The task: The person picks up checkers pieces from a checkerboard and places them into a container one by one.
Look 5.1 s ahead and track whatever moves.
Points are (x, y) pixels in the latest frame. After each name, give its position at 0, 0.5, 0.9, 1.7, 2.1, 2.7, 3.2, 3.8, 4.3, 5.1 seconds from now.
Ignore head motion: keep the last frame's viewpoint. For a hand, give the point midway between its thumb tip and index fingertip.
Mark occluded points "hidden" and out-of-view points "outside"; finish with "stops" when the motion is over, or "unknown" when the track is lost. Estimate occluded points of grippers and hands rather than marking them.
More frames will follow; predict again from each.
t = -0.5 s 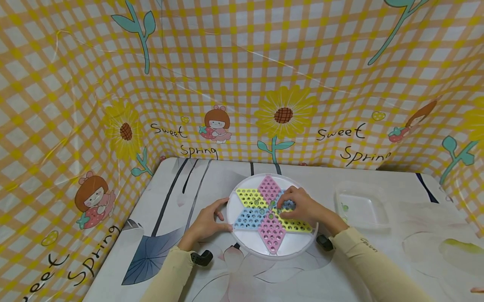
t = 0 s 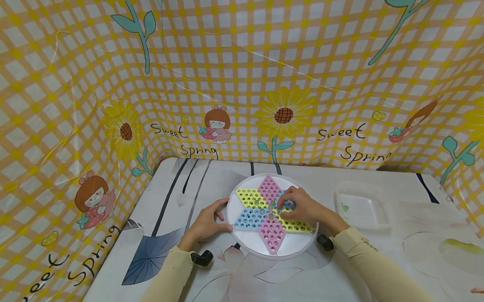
clear glass marble: (279, 211) (280, 206) (281, 201) (286, 189) (294, 188) (325, 186) (359, 188) (375, 192) (371, 199) (367, 202)
right hand: (292, 211) (293, 206) (294, 202) (298, 189) (306, 189) (336, 187) (369, 190) (384, 194) (381, 200) (376, 203)

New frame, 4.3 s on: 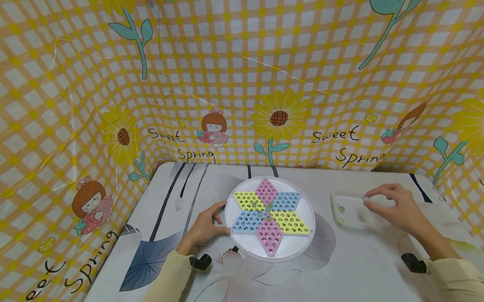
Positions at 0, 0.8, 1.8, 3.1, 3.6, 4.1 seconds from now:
clear glass marble: (365, 199) (362, 202) (345, 210) stops
right hand: (375, 200) (370, 203) (370, 200) (346, 186) (331, 184) (310, 184)

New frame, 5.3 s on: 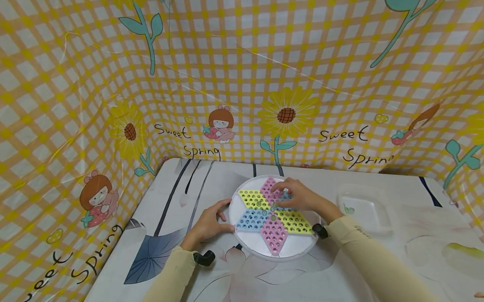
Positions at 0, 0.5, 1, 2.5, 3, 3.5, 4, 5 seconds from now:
green glass marble: (275, 205) (274, 204) (274, 204) (275, 193) (276, 190) (287, 187) (312, 186) (360, 198)
right hand: (286, 198) (286, 204) (287, 205) (287, 192) (288, 189) (298, 187) (322, 187) (369, 199)

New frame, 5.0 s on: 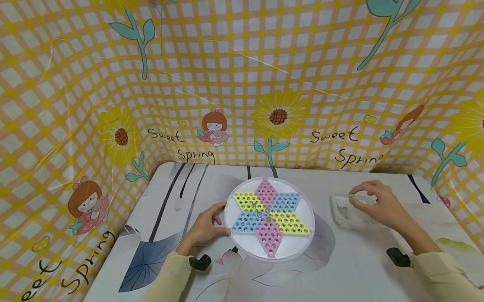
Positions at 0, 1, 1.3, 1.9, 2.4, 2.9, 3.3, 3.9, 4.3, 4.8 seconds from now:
green glass marble: (352, 196) (366, 204) (365, 205) (349, 212) stops
right hand: (360, 197) (375, 205) (374, 206) (373, 207) (373, 205) (373, 203) (369, 196) (357, 187) (346, 183) (333, 183)

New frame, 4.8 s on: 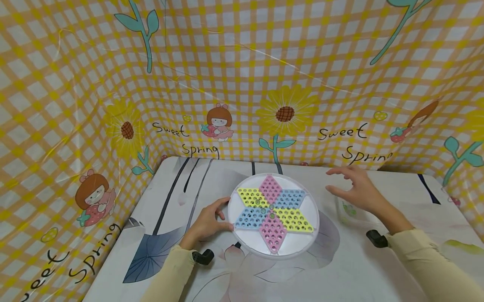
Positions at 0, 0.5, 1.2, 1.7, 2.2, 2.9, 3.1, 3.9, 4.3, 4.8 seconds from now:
clear glass marble: (271, 206) (271, 206) (271, 206) (271, 206) (271, 206) (272, 206) (272, 206) (272, 200) (271, 198) (272, 194)
right hand: (339, 181) (326, 181) (299, 187) (286, 196) (283, 204) (283, 206) (283, 206) (283, 200) (283, 198) (286, 194)

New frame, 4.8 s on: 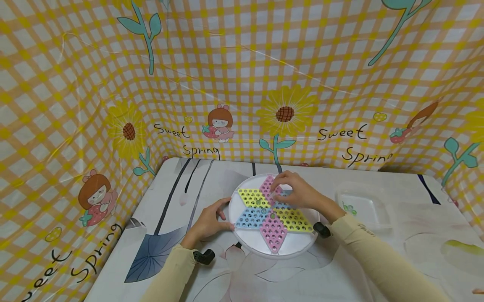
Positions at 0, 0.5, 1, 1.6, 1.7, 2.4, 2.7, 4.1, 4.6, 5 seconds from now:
clear glass marble: (272, 195) (284, 192) (304, 189) (337, 192) (342, 193) (367, 200) (368, 201) (355, 210) stops
right hand: (286, 194) (297, 192) (315, 190) (348, 194) (353, 195) (378, 202) (378, 203) (377, 198) (375, 197) (368, 192)

